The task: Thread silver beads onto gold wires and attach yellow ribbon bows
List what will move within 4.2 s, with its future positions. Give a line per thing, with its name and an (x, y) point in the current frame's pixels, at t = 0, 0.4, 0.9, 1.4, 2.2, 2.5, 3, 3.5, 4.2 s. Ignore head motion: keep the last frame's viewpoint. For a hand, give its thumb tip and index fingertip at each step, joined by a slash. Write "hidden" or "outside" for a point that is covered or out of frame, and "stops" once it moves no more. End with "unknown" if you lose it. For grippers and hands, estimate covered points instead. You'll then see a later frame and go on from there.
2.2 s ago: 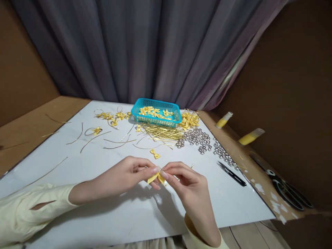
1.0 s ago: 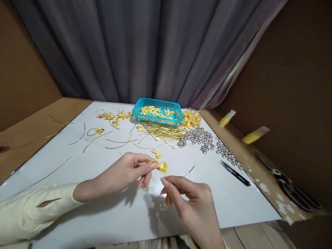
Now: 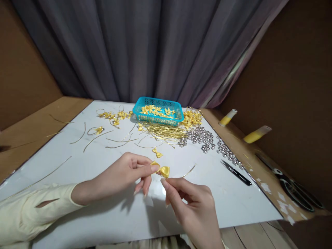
left hand: (161, 167)/(149, 185) (161, 171)/(148, 186) (162, 169)/(149, 185) (159, 170)/(148, 189) (153, 177)/(152, 197) (155, 179)/(168, 185) (159, 176)/(165, 190) (159, 171)/(162, 185) (160, 170)/(160, 187)
right hand: (166, 183)/(162, 196) (166, 184)/(161, 198) (166, 184)/(158, 190) (164, 182)/(157, 192) (161, 185)/(154, 189) (163, 186)/(157, 193) (164, 186)/(158, 195) (162, 183)/(156, 190) (162, 181)/(157, 188)

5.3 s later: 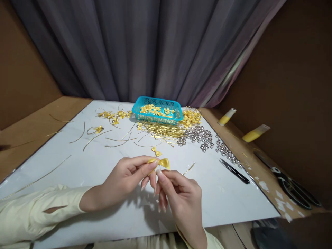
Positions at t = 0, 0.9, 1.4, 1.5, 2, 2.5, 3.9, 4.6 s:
yellow ribbon bow: (160, 163) (161, 170) (163, 173) (164, 173) (164, 175) (166, 191) (164, 187) (160, 194)
needle with gold thread: (159, 168) hidden hidden hidden (163, 168) hidden hidden (208, 162)
left hand: (155, 163)/(156, 181) (153, 173)/(162, 178) (153, 177)/(166, 182) (153, 176)/(169, 178) (153, 176)/(167, 178) (167, 186)/(158, 199) (166, 179)/(168, 202) (164, 185)/(164, 212)
right hand: (160, 175)/(155, 185) (161, 180)/(156, 191) (162, 180)/(159, 192) (162, 178)/(161, 192) (163, 184)/(164, 206) (169, 175)/(170, 160) (171, 164)/(164, 200) (216, 150)/(222, 178)

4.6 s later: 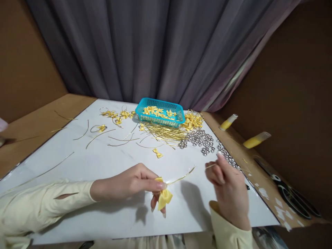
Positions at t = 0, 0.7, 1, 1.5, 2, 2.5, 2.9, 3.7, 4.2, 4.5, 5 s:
yellow ribbon bow: (163, 195) (163, 181) (163, 183) (164, 186) (181, 154) (181, 158) (181, 158) (184, 159) (184, 159) (184, 159) (184, 154)
needle with gold thread: (210, 166) (235, 171) hidden hidden hidden (186, 148) (188, 147) (191, 148) (189, 148) (186, 147) hidden
left hand: (167, 186)/(167, 213) (167, 175)/(165, 192) (167, 177)/(165, 191) (170, 182)/(164, 193) (180, 153)/(182, 155) (178, 156)/(186, 149) (179, 156)/(185, 150) (181, 157)/(185, 157) (180, 156)/(187, 155) (180, 157)/(188, 154) (178, 152)/(185, 154)
right hand: (219, 155)/(224, 183) (253, 161)/(227, 167) (247, 159)/(226, 165) (219, 167)/(214, 152) (196, 148)/(196, 152) (194, 151)/(190, 155) (197, 149)/(193, 152) (198, 148)/(193, 151) (195, 149)/(191, 151) (184, 145)/(185, 148) (189, 141)/(185, 143)

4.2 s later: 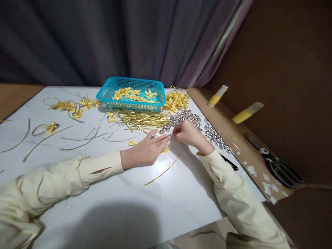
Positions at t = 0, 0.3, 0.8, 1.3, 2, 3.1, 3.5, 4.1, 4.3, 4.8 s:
yellow ribbon bow: (165, 149) (165, 149) (163, 144) (151, 136) (128, 129) (106, 124) (99, 117) (94, 114) (91, 113) (90, 107)
needle with gold thread: (170, 135) (167, 134) hidden hidden hidden hidden hidden (97, 130) hidden hidden
silver bead: hidden (165, 134) (170, 129) (196, 95) hidden (80, 165) (81, 163) (79, 163) (91, 159) (77, 144)
left hand: (159, 148)/(168, 144) (160, 148)/(169, 143) (156, 143)/(165, 143) (146, 136)/(154, 139) (118, 127)/(133, 136) (93, 121)/(118, 139) (84, 118)/(105, 133) (84, 107)/(98, 134) (83, 107)/(94, 137) (86, 104)/(93, 131)
right hand: (177, 135)/(173, 138) (165, 132)/(166, 135) (168, 127)/(165, 129) (198, 89)/(202, 95) unknown

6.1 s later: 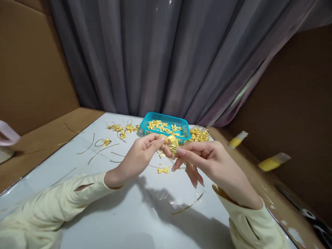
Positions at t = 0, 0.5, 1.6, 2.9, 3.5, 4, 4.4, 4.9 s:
yellow ribbon bow: (170, 141) (171, 141) (169, 138) (173, 140) (176, 147) (179, 156) (178, 154) (177, 150)
silver bead: hidden hidden (163, 165) (175, 169) (167, 176) (164, 180) (171, 182) (171, 179)
left hand: (167, 137)/(171, 152) (166, 138)/(167, 155) (165, 141)/(161, 156) (164, 144)/(170, 149) (165, 149)/(173, 155) (169, 156)/(176, 162) (168, 154)/(175, 160) (172, 148)/(169, 159)
right hand: (175, 150)/(175, 167) (175, 153)/(173, 170) (171, 153)/(169, 170) (176, 155)/(175, 161) (176, 150)/(186, 145) (174, 142)/(176, 130) (173, 142)/(175, 132) (178, 132)/(176, 147)

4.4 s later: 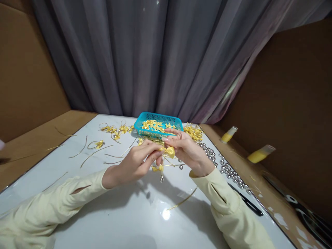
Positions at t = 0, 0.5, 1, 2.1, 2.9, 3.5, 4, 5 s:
yellow ribbon bow: (168, 151) (166, 147) (168, 152) (173, 173) (173, 155) (165, 144) (161, 139) (158, 138)
needle with gold thread: hidden hidden hidden (167, 156) (179, 136) hidden hidden hidden
silver bead: (161, 178) (161, 175) (154, 171) (163, 174) (165, 161) (164, 148) (163, 144) (158, 143)
left hand: (158, 152)/(165, 157) (161, 145)/(159, 156) (158, 153)/(164, 157) (158, 166)/(166, 180) (164, 155)/(172, 162) (163, 142)/(165, 152) (160, 141)/(163, 149) (157, 135)/(160, 143)
right hand: (163, 139)/(165, 130) (166, 130)/(166, 144) (156, 139)/(162, 153) (160, 141)/(171, 152) (187, 115)/(196, 130) (186, 131)/(198, 144) (166, 147)/(172, 160) (159, 150)/(161, 154)

